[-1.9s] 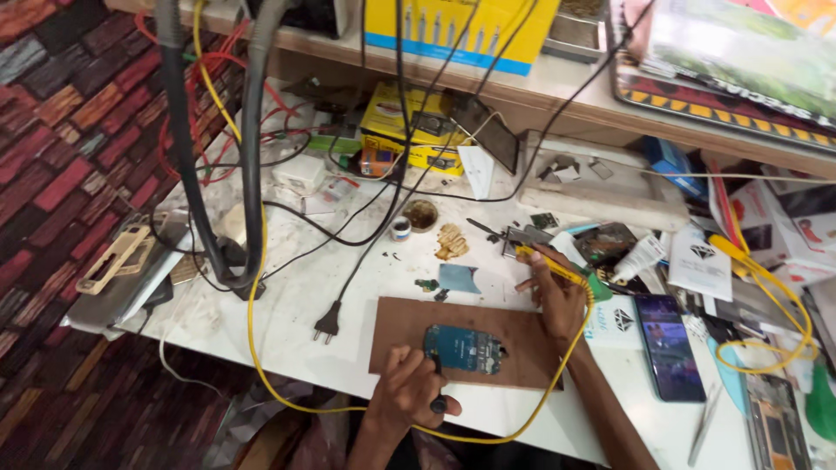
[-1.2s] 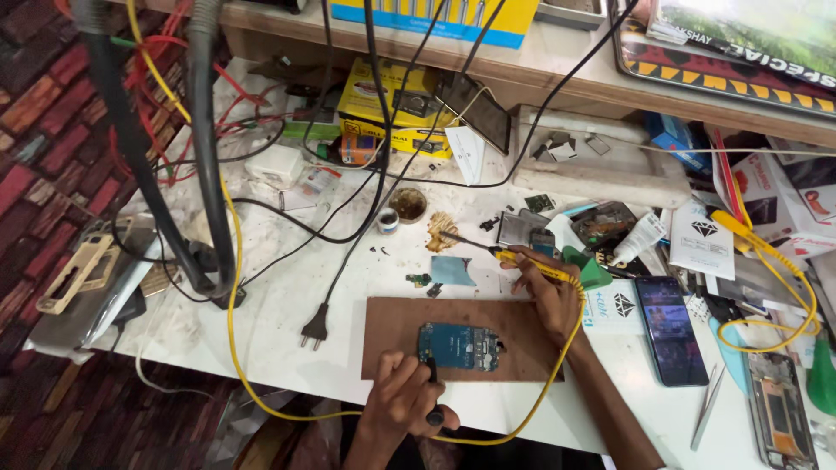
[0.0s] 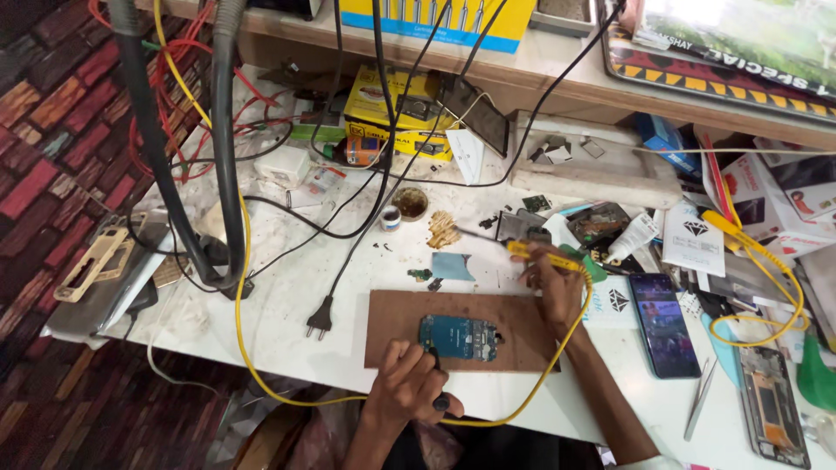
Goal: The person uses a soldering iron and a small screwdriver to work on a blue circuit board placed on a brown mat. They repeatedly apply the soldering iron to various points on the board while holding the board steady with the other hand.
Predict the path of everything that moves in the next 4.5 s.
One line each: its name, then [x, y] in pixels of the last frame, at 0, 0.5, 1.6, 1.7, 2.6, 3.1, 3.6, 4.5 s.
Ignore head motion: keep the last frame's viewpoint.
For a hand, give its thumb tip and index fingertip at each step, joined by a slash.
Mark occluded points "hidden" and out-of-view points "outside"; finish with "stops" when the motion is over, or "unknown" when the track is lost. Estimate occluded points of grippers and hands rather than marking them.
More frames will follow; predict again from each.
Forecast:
yellow soldering iron: [526, 251] [600, 362] [554, 408] [541, 397] [535, 346] [589, 327] [516, 250] [523, 252]
left hand: [463, 393]/[430, 380] [461, 393]/[431, 374] [464, 410]/[435, 378] [461, 406]/[433, 374] [467, 400]/[428, 376] [468, 400]/[431, 378] [465, 398]/[433, 375] [454, 379]/[429, 375]
right hand: [538, 251]/[526, 245] [612, 385]/[613, 358] [585, 417]/[569, 421] [572, 396]/[568, 405] [524, 327]/[533, 343] [610, 327]/[603, 331] [529, 252]/[520, 240] [533, 251]/[521, 244]

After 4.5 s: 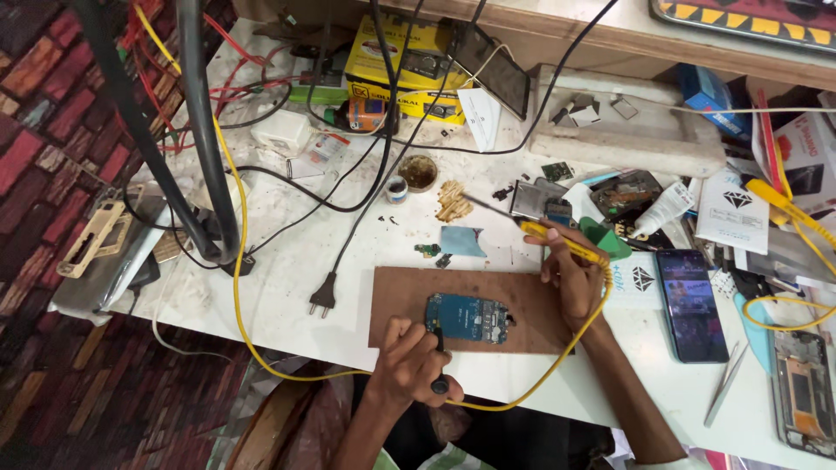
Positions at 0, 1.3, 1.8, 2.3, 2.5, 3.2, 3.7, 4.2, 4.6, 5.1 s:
yellow soldering iron: [539, 231] [635, 339] [614, 383] [604, 378] [601, 379] [581, 376] [567, 368] [565, 366] [563, 368] [554, 376]
small black and green screwdriver: [439, 356] [432, 368] [432, 355] [434, 344] [434, 346] [433, 348] [438, 349] [394, 309] [420, 307] [420, 307]
left hand: [457, 369]/[432, 361] [463, 387]/[427, 365] [460, 374]/[432, 353] [458, 381]/[430, 353] [458, 377]/[430, 353] [460, 380]/[426, 353] [460, 373]/[430, 353] [365, 335]/[381, 323] [387, 295]/[409, 259] [449, 183]/[427, 161]
right hand: [550, 231]/[538, 222] [662, 376]/[645, 339] [663, 388]/[630, 383] [653, 386]/[614, 379] [649, 385]/[613, 383] [623, 371]/[595, 376] [604, 359]/[585, 371] [599, 361]/[579, 370] [594, 362]/[576, 371] [580, 370]/[563, 380]

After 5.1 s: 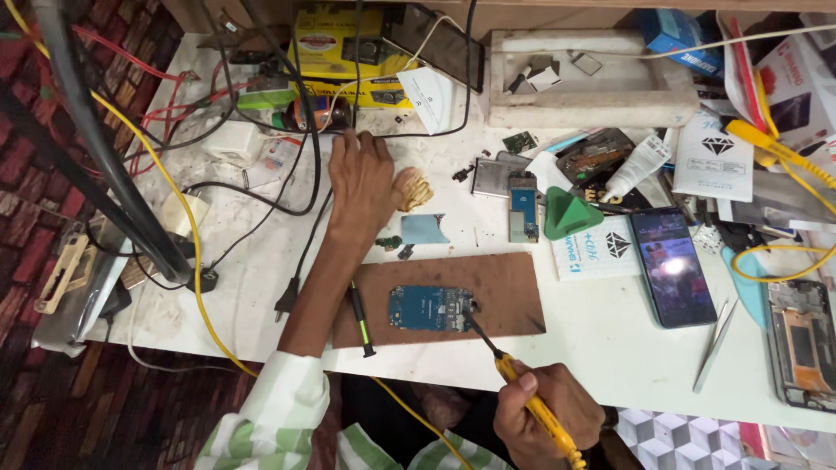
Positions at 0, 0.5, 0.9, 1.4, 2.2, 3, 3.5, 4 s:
small round tub of brown flux: [366, 163] [366, 163] [367, 164] [383, 203] [323, 212] [371, 192] stops
left hand: [405, 172]/[376, 152] [374, 165]/[346, 154] [384, 172]/[338, 138] [400, 219]/[324, 148] [286, 237]/[250, 47] [379, 220]/[265, 122] [384, 221]/[332, 153] [385, 232]/[333, 169]

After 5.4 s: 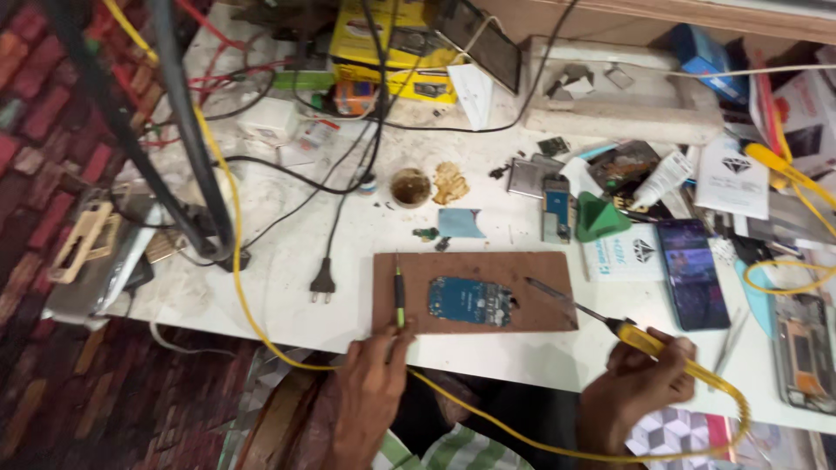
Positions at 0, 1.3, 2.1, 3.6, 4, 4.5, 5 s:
yellow soldering iron: [640, 339] [621, 312] [570, 212] [522, 212] [527, 212] [533, 208] [539, 212]
left hand: [390, 360]/[403, 327] [401, 303]/[408, 287] [403, 302]/[408, 286] [407, 287]/[408, 280] [409, 286]/[412, 283] [408, 290]/[410, 284] [409, 284]/[413, 277]
right hand: [685, 344]/[645, 343] [662, 318]/[623, 308] [588, 214]/[571, 194] [537, 203]/[537, 217] [542, 206]/[538, 217] [549, 204]/[547, 215] [557, 208]/[555, 217]

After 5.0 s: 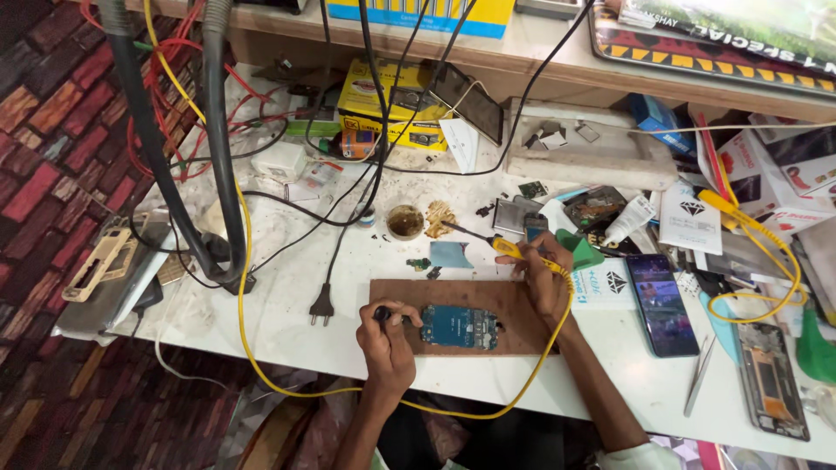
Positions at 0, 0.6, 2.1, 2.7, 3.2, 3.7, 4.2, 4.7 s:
yellow soldering iron: [511, 248] [504, 258] [596, 402] [593, 384] [589, 381] [585, 376] [576, 370] [558, 334]
right hand: [526, 244]/[525, 252] [520, 250]/[517, 260] [639, 400]/[605, 400] [625, 382]/[597, 386] [624, 381]/[600, 384] [618, 372]/[588, 379] [609, 361]/[591, 370] [573, 323]/[567, 322]

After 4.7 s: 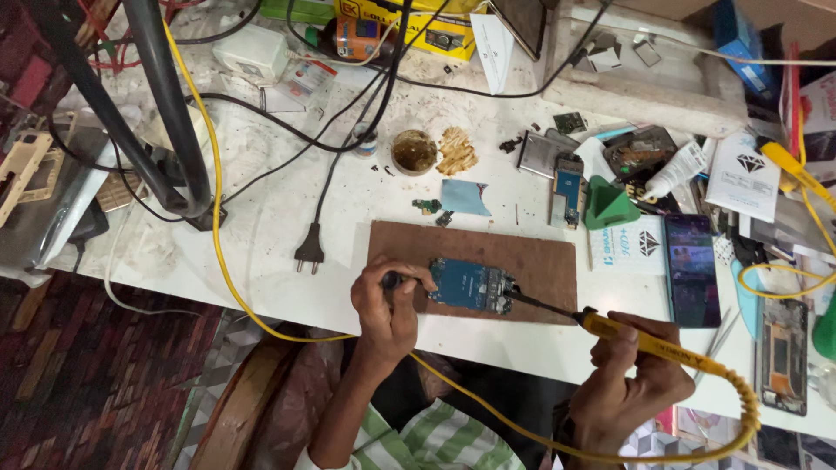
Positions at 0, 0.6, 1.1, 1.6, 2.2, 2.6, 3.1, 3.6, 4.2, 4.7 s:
yellow soldering iron: [604, 328] [613, 328] [607, 346] [599, 345] [583, 358] [575, 362] [571, 365] [613, 361] [556, 206] [544, 208]
small black and green screwdriver: [400, 281] [402, 278] [401, 277] [398, 276] [399, 272] [399, 283] [406, 294] [393, 288] [383, 280] [385, 279]
left hand: [410, 273]/[409, 267] [408, 273]/[408, 268] [407, 273]/[406, 267] [405, 273]/[400, 265] [404, 267]/[406, 265] [406, 283]/[407, 267] [405, 288]/[415, 277] [397, 289]/[399, 273] [386, 280]/[391, 267] [390, 280]/[393, 266]
right hand: [629, 322]/[615, 314] [638, 304]/[652, 338] [632, 332]/[622, 365] [624, 331]/[614, 354] [591, 358]/[591, 368] [582, 365]/[583, 373] [578, 368]/[581, 374] [630, 374]/[626, 356] [556, 215]/[561, 184] [539, 218]/[546, 188]

